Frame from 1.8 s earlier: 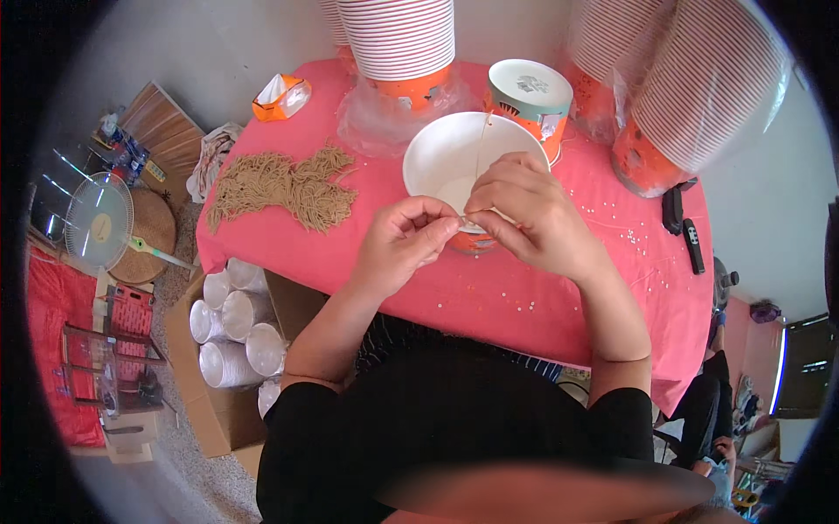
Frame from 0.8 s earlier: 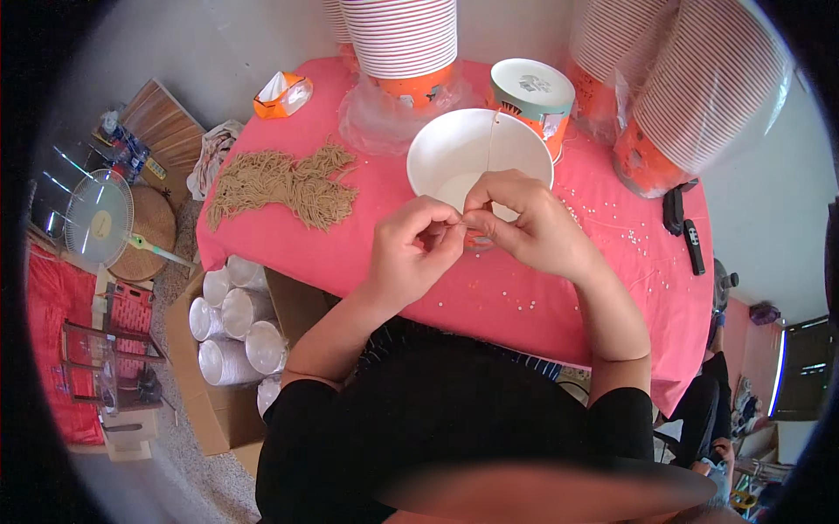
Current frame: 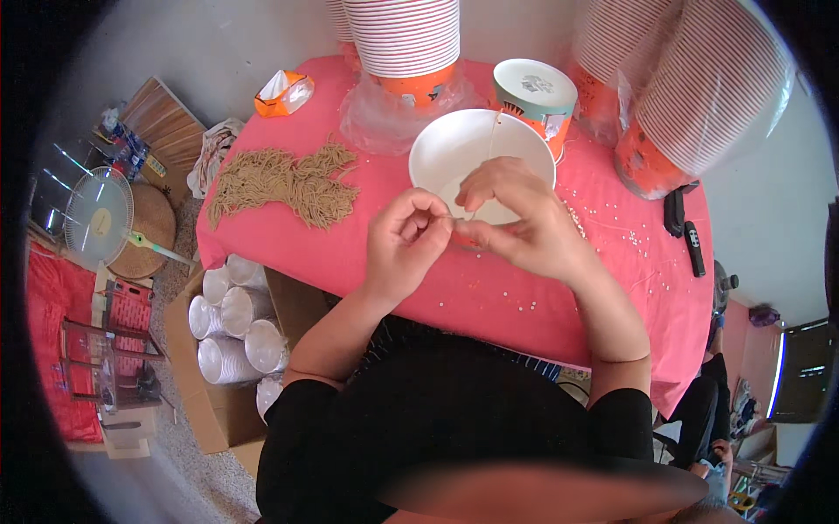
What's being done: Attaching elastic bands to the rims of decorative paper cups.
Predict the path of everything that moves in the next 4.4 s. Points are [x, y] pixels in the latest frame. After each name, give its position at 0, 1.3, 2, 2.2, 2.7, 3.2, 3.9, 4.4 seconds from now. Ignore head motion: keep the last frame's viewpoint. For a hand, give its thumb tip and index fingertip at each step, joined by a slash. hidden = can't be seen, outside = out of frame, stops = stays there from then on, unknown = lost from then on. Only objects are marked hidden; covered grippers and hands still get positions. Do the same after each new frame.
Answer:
orange Halloween paper bucket: [481, 174] [479, 176] [480, 177] [478, 179] [482, 181] [470, 197] [544, 63] [531, 98]
tan elastic string: [493, 145] [489, 183] [470, 207] [491, 197] [511, 179] [505, 171] [517, 163] [526, 158]
left hand: [449, 224]/[446, 217] [449, 228]/[450, 224] [455, 216]/[454, 211] [450, 226]/[448, 222] [450, 233]/[452, 219] [401, 177]/[395, 169] [440, 158]/[441, 157] [451, 176]/[448, 172]
right hand: [466, 223]/[475, 213] [492, 200]/[492, 190] [487, 224]/[482, 202] [511, 213]/[508, 188] [551, 166]/[552, 154] [539, 219]/[534, 189] [610, 25]/[602, 33] [566, 49]/[567, 64]

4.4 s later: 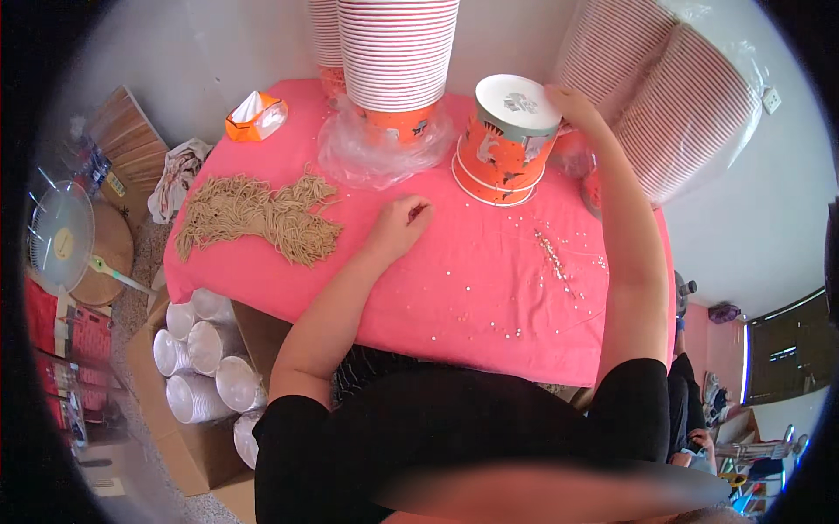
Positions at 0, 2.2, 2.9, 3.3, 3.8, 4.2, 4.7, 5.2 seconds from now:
orange Halloween paper bucket: hidden hidden [484, 235] [454, 219] [445, 221] [445, 231] [465, 229] [492, 219]
left hand: [432, 211]/[427, 207] [437, 214]/[435, 211] [392, 173]/[414, 164] [381, 184]/[417, 180] [367, 187]/[402, 180] unknown

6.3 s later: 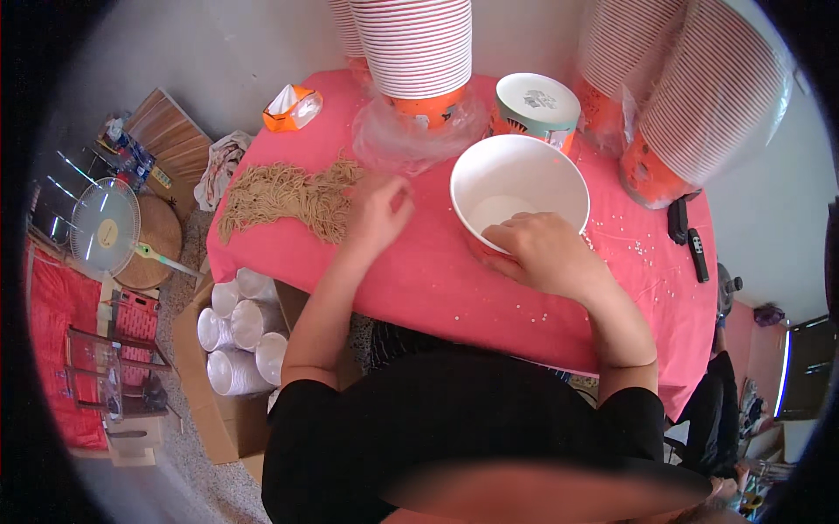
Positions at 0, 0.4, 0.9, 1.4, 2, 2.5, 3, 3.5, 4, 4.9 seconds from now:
tan elastic string: hidden [465, 239] [467, 239] [480, 233] [475, 237] [475, 236] [476, 234] [470, 237] [506, 215] [509, 236]
left hand: [407, 201]/[407, 193] [468, 245]/[465, 238] [473, 242]/[465, 238] [479, 239]/[466, 236] [473, 244]/[468, 237] [470, 239]/[465, 235] [475, 243]/[465, 236] [480, 247]/[465, 233] [444, 240]/[441, 230] [450, 258]/[462, 246]
right hand: [498, 261]/[500, 244] [506, 257]/[502, 240] [508, 233]/[500, 227] [501, 233]/[489, 228] [496, 233]/[488, 232] [497, 233]/[491, 231] [495, 233]/[486, 229] [500, 230]/[494, 226] [609, 169]/[607, 158] [554, 218]/[551, 201]

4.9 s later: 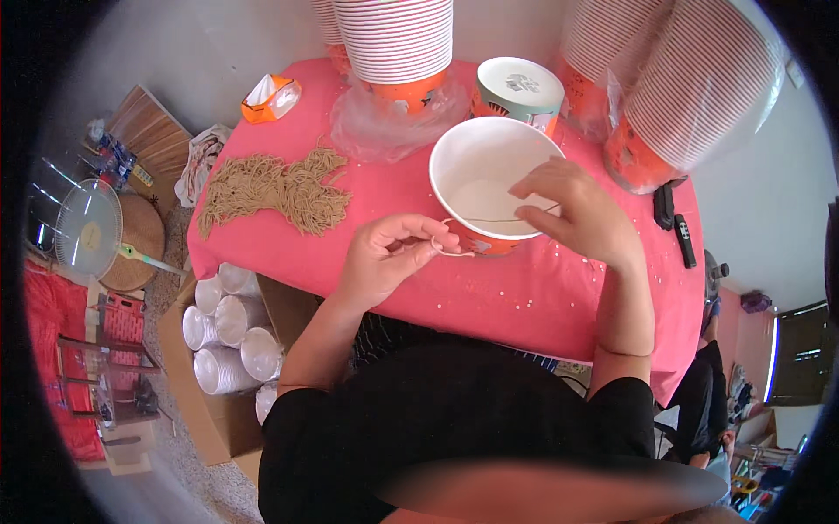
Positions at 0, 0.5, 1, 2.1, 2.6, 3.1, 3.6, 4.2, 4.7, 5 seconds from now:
tan elastic string: [492, 220] [492, 210] [486, 216] [481, 208] [472, 220] [473, 219] [491, 231] [509, 264] [501, 261] [496, 265]
left hand: [432, 244]/[443, 231] [415, 202]/[433, 197] [471, 225]/[475, 212] [457, 217]/[463, 217] [458, 227]/[464, 224] [456, 224]/[459, 218] [463, 229]/[466, 224] [474, 232]/[476, 223] [470, 236]/[469, 230] [470, 235]/[469, 228]
right hand: [538, 201]/[535, 184] [524, 201]/[514, 196] [503, 210]/[488, 207] [508, 212]/[509, 205] [489, 229]/[492, 222] [495, 227]/[500, 217] [496, 226]/[499, 217] [482, 231]/[489, 220] [485, 229]/[490, 225] [483, 227]/[491, 233]

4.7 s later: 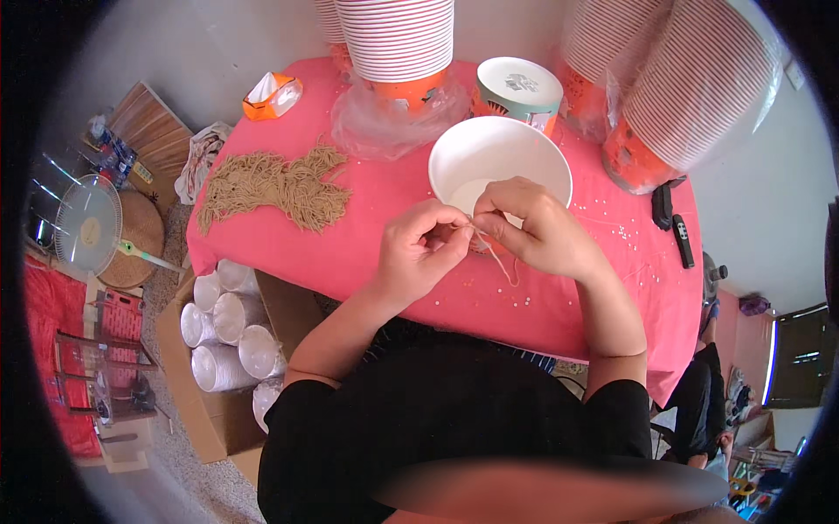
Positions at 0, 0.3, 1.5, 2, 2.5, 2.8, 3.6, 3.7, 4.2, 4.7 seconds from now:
tan elastic string: [497, 257] [492, 260] [463, 216] [472, 213] [469, 214] [473, 220] [484, 219] [484, 219] [476, 218] [518, 199]
left hand: [467, 232]/[466, 226] [466, 231]/[466, 224] [453, 219]/[456, 219] [451, 221]/[452, 216] [441, 219]/[442, 216] [446, 235]/[447, 232] [478, 228]/[476, 215] [478, 228]/[475, 220] [462, 223]/[462, 216] [460, 224]/[457, 220]
right hand: [482, 224]/[486, 220] [479, 222]/[488, 228] [474, 226]/[477, 215] [489, 216]/[492, 212] [494, 224]/[496, 210] [500, 223]/[504, 209] [493, 237]/[494, 215] [493, 237]/[494, 216] [501, 228]/[493, 214] [565, 187]/[569, 171]

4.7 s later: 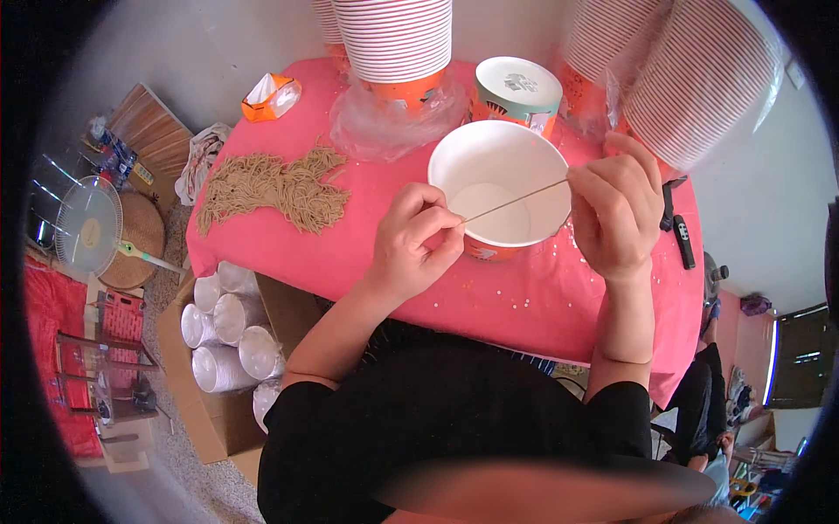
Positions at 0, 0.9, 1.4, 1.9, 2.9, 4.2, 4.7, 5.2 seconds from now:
orange Halloween paper bucket: [498, 190] [490, 185] [483, 180] [483, 180] [483, 180] [480, 165] [483, 165] [488, 170]
tan elastic string: [516, 200] [498, 174] [463, 186] [494, 149] [434, 189] [469, 172] [486, 161] [489, 163]
left hand: [458, 226]/[455, 222] [446, 204]/[435, 187] [486, 264]/[499, 227] [447, 247]/[458, 247] [466, 254]/[472, 252] [436, 199]/[435, 178] [432, 193]/[431, 172] [457, 227]/[461, 214]
right hand: [564, 189]/[567, 173] [565, 187]/[570, 175] [514, 229]/[505, 215] [569, 157]/[562, 150] [487, 267]/[466, 232] [534, 180]/[535, 175] [520, 200]/[521, 196] [525, 208]/[521, 201]

